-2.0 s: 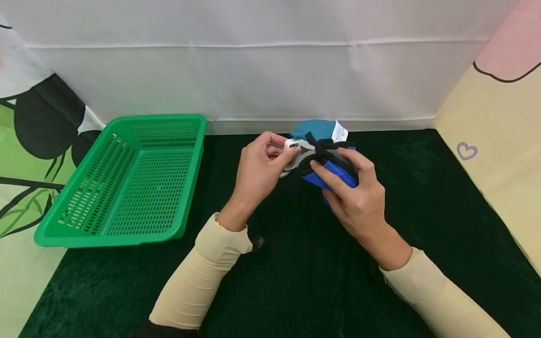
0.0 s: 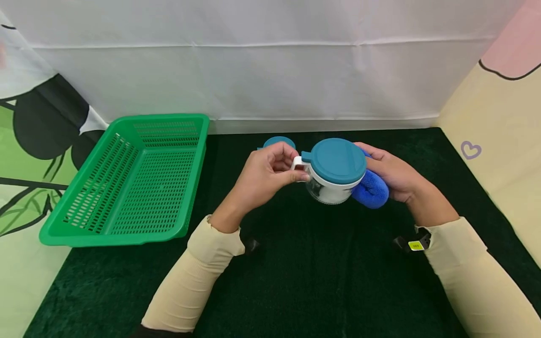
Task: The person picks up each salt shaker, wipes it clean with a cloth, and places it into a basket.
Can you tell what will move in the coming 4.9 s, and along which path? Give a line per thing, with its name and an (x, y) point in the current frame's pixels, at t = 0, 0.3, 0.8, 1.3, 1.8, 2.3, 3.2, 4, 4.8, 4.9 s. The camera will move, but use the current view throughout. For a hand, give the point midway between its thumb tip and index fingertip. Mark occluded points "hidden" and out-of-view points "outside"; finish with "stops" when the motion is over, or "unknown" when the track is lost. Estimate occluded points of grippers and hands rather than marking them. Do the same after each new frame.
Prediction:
glass salt shaker with teal lid: (335, 171) (337, 177) (343, 179) (341, 184) (347, 189) (351, 196) (352, 195) (348, 197) (339, 179) (337, 174)
blue cloth with black loop: (369, 185) (376, 180) (381, 167) (376, 182) (382, 164) (379, 178) (381, 175) (379, 165) (373, 176) (371, 174)
left hand: (295, 170) (298, 175) (301, 178) (301, 181) (306, 184) (311, 188) (311, 187) (309, 188) (300, 175) (298, 172)
right hand: (341, 149) (345, 151) (344, 143) (333, 158) (343, 148) (331, 165) (332, 160) (340, 150) (341, 146) (347, 143)

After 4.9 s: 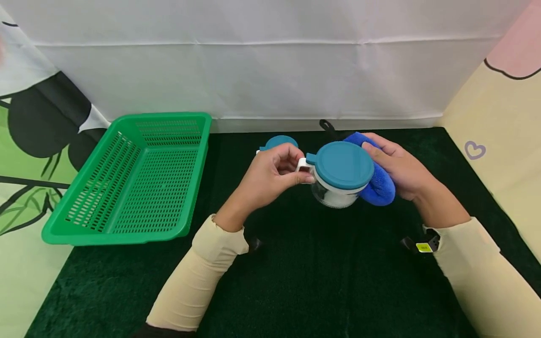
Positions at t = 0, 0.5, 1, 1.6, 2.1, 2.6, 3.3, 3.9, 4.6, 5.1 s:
glass salt shaker with teal lid: (341, 174) (336, 159) (335, 154) (329, 150) (329, 148) (337, 156) (332, 163) (333, 161) (333, 166) (325, 170)
blue cloth with black loop: (375, 174) (371, 162) (370, 160) (364, 159) (368, 153) (376, 141) (354, 144) (354, 135) (352, 140) (344, 152)
left hand: (301, 172) (298, 164) (300, 161) (298, 156) (297, 155) (301, 161) (305, 160) (304, 162) (305, 164) (298, 161)
right hand: (351, 142) (368, 132) (373, 135) (356, 141) (354, 130) (351, 115) (326, 138) (324, 125) (321, 135) (317, 151)

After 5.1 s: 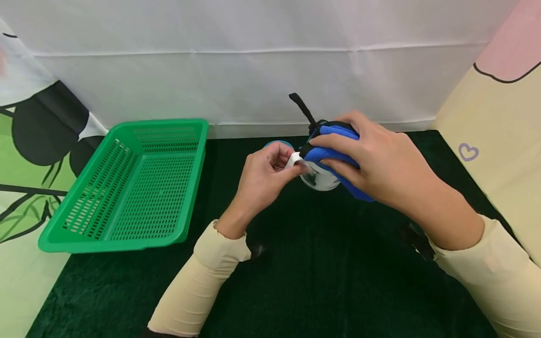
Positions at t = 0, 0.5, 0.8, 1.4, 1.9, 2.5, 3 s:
glass salt shaker with teal lid: (320, 173) (327, 162) (326, 166) (326, 166) (329, 163) (324, 173) (335, 160)
blue cloth with black loop: (337, 155) (359, 135) (348, 139) (342, 141) (353, 132) (333, 150) (360, 123)
right hand: (311, 155) (333, 128) (320, 137) (314, 138) (326, 127) (307, 148) (334, 116)

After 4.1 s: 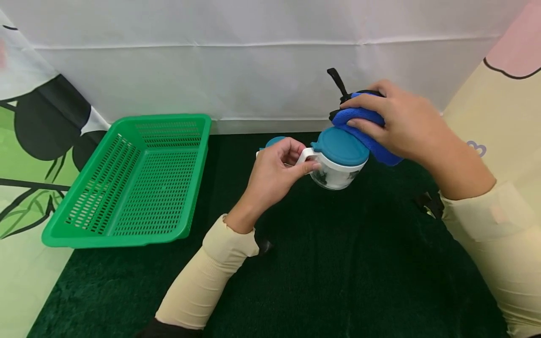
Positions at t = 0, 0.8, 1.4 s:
glass salt shaker with teal lid: (340, 159) (332, 166) (338, 156)
blue cloth with black loop: (364, 124) (342, 142) (363, 121)
right hand: (336, 115) (313, 139) (334, 114)

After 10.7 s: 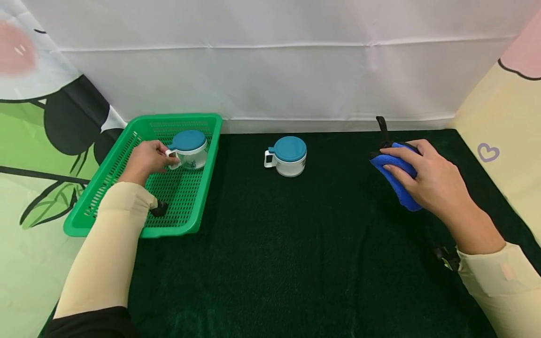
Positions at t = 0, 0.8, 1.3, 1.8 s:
left hand: (167, 160) (166, 166) (166, 162) (170, 138)

